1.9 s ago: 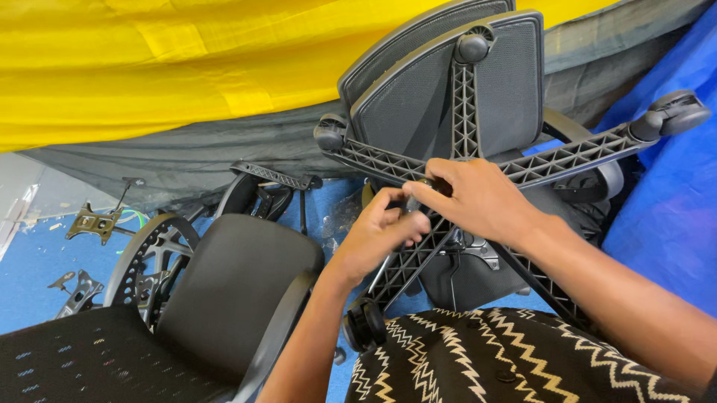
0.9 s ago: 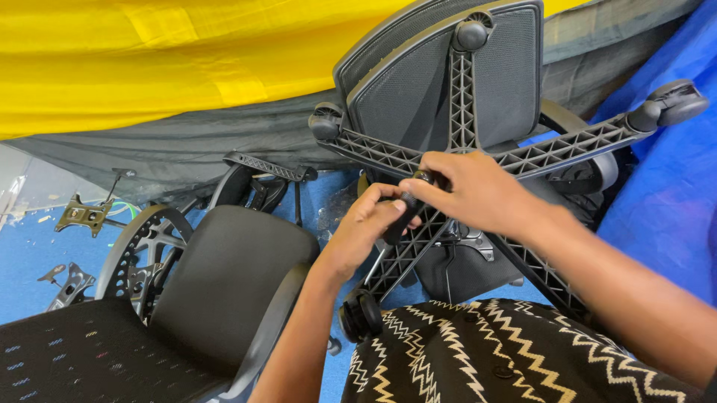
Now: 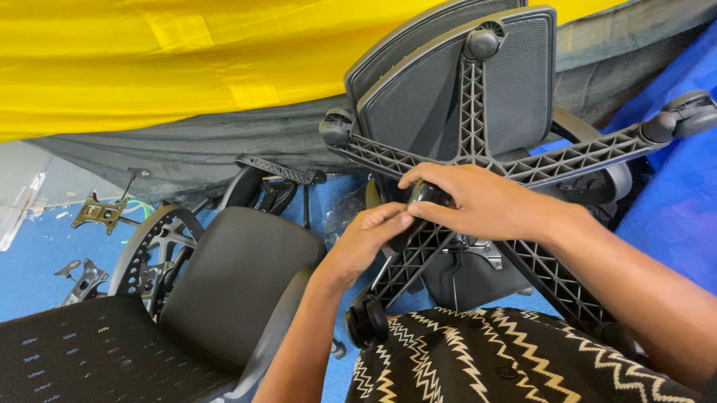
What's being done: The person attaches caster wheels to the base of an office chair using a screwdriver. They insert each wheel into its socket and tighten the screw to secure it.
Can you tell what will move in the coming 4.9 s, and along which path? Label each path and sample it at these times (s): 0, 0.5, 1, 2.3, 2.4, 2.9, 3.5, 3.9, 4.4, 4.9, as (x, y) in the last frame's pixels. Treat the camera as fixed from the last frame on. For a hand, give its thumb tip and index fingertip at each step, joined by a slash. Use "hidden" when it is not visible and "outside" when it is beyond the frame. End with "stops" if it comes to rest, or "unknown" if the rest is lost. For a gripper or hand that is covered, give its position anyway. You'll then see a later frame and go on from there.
black-handled screwdriver: (406, 229) (408, 227) (397, 240) (378, 246) (379, 242) (438, 176) (456, 152) (446, 162) (452, 161) (451, 156)
left hand: (409, 217)/(422, 215) (421, 234)/(413, 215) (400, 259)/(400, 234) (375, 270)/(383, 248) (379, 265)/(386, 246) (440, 205)/(440, 179) (456, 179)/(451, 163) (456, 182)/(453, 161) (450, 177)/(442, 151) (450, 175)/(439, 142)
right hand: (412, 211)/(404, 187) (407, 199)/(437, 194) (392, 237)/(414, 221) (378, 253)/(368, 235) (372, 249)/(360, 225) (441, 166)/(429, 138) (459, 138)/(460, 111) (447, 162)/(442, 129) (450, 159)/(440, 132) (449, 157)/(434, 139)

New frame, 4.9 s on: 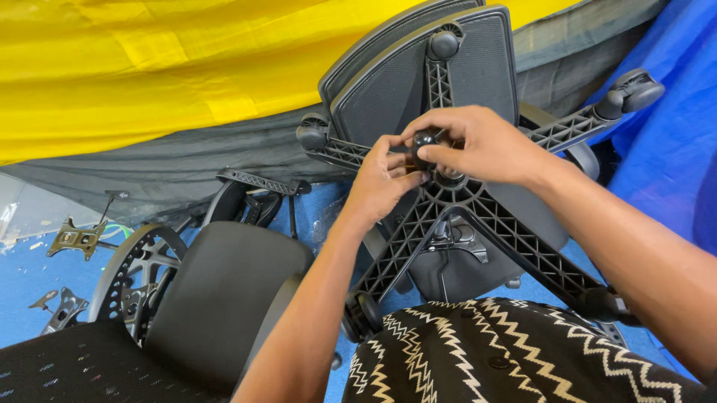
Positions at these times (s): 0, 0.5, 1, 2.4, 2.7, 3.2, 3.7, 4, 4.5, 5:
black-handled screwdriver: (425, 157) (423, 156) (434, 155) (427, 155) (425, 155) (426, 153) (441, 157) (429, 156) stops
left hand: (426, 175)/(413, 144) (426, 175)/(414, 157) (431, 176)/(426, 163) (430, 171)/(428, 151) (438, 177)/(415, 149) (433, 169)/(428, 146) (446, 174)/(433, 152) (431, 164)/(434, 150) (435, 172)/(427, 150) (435, 171)/(421, 154)
right hand: (421, 157)/(406, 141) (412, 158)/(407, 126) (412, 150)/(436, 134) (431, 144)/(414, 126) (412, 143)/(435, 130) (433, 144)/(415, 124) (431, 145)/(439, 110) (431, 145)/(419, 132) (432, 149)/(424, 133) (410, 146)/(442, 136)

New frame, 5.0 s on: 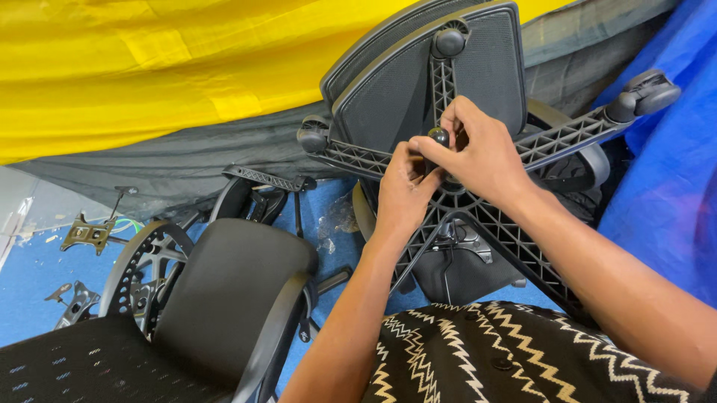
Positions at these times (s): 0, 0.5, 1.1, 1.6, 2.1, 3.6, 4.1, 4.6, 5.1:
left hand: (443, 169)/(429, 152) (448, 176)/(423, 143) (445, 170)/(423, 139) (444, 175)/(426, 141) (438, 177)/(421, 145) (445, 171)/(427, 139) (444, 169)/(427, 142) (444, 175)/(427, 147) (444, 173)/(428, 141)
right hand: (418, 144)/(451, 134) (430, 141)/(447, 129) (418, 149)/(437, 128) (422, 148)/(430, 126) (429, 146)/(421, 127) (435, 146)/(438, 120) (430, 148)/(443, 126) (431, 147)/(442, 130) (439, 149)/(437, 127)

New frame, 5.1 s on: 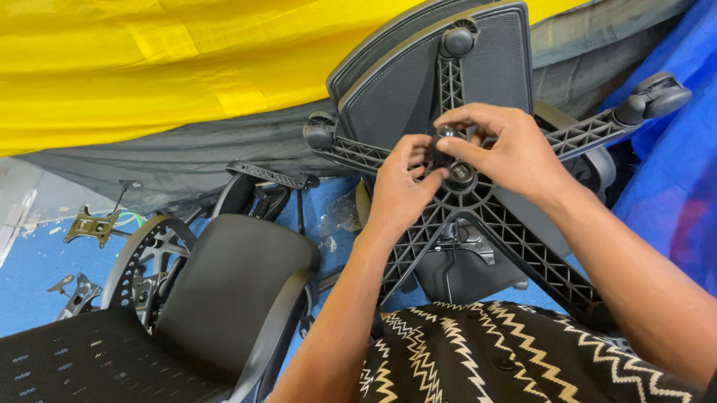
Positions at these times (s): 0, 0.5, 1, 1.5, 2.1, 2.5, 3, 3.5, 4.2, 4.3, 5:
left hand: (448, 173)/(432, 140) (448, 163)/(435, 140) (448, 162)/(437, 137) (449, 160)/(431, 136) (440, 166)/(432, 133) (426, 154)/(423, 130) (449, 147)/(431, 126) (439, 137)/(422, 120) (447, 142)/(422, 130) (448, 144)/(425, 135) (448, 145)/(433, 131)
right hand: (444, 149)/(442, 127) (442, 142)/(429, 126) (441, 144)/(429, 125) (443, 144)/(433, 121) (435, 143)/(434, 119) (459, 148)/(444, 120) (437, 166)/(435, 161) (428, 175)/(431, 165) (429, 173)/(430, 161) (428, 173)/(430, 163) (431, 177)/(433, 166)

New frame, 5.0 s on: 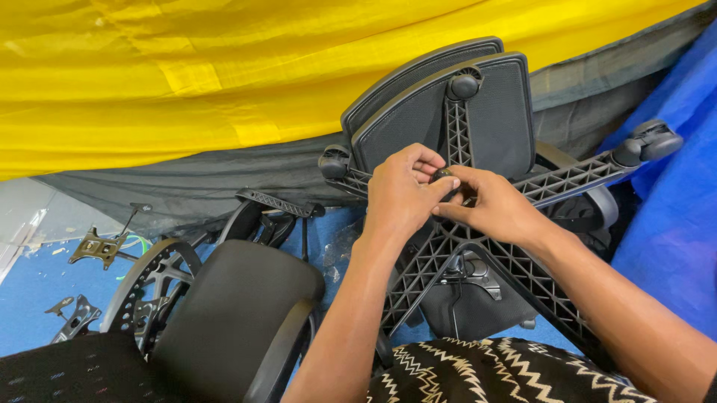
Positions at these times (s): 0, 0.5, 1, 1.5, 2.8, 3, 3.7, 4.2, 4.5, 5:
left hand: (454, 182)/(439, 168) (459, 181)/(440, 162) (453, 184)/(446, 164) (455, 182)/(446, 163) (452, 188)/(438, 170) (444, 185)/(455, 164) (426, 186)/(432, 158) (443, 209)/(438, 190) (455, 209)/(441, 189) (442, 212)/(444, 199)
right hand: (437, 211)/(439, 200) (440, 204)/(442, 195) (441, 205)/(440, 194) (439, 204)/(444, 188) (438, 208)/(438, 196) (441, 208)/(434, 197) (439, 203)/(434, 166) (445, 187)/(428, 155) (439, 183)/(437, 164) (450, 181)/(436, 166)

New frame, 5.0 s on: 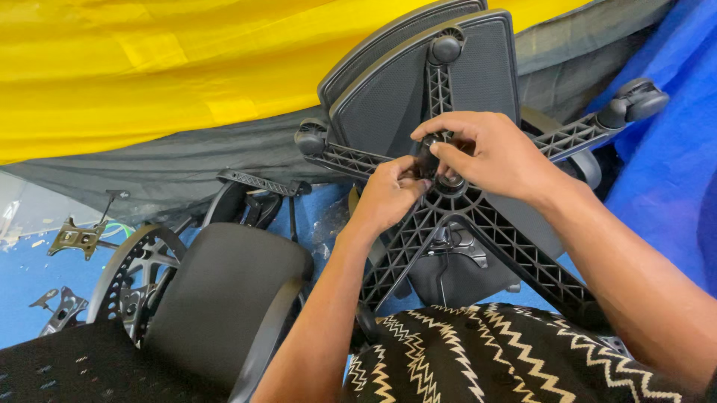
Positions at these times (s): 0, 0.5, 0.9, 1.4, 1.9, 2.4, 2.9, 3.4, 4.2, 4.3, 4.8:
black-handled screwdriver: (428, 161) (434, 163) (424, 166) (422, 165) (431, 161) (438, 161) (430, 163) (437, 167) (457, 137) (456, 133) (413, 128)
left hand: (427, 185)/(429, 172) (434, 188)/(434, 178) (438, 180)/(424, 168) (436, 182)/(418, 162) (438, 186)/(436, 160) (433, 173)/(436, 149) (432, 178)/(422, 152) (440, 182)/(426, 160) (403, 177)/(403, 161) (389, 179)/(388, 167) (327, 143)/(297, 111)
right hand: (433, 151)/(418, 136) (431, 163)/(424, 140) (412, 163)/(431, 142) (420, 161)/(432, 139) (430, 155)/(425, 133) (430, 162)/(429, 130) (421, 165)/(427, 131) (422, 156)/(460, 142) (462, 110)/(470, 92) (480, 97)/(482, 76) (448, 126)/(455, 114)

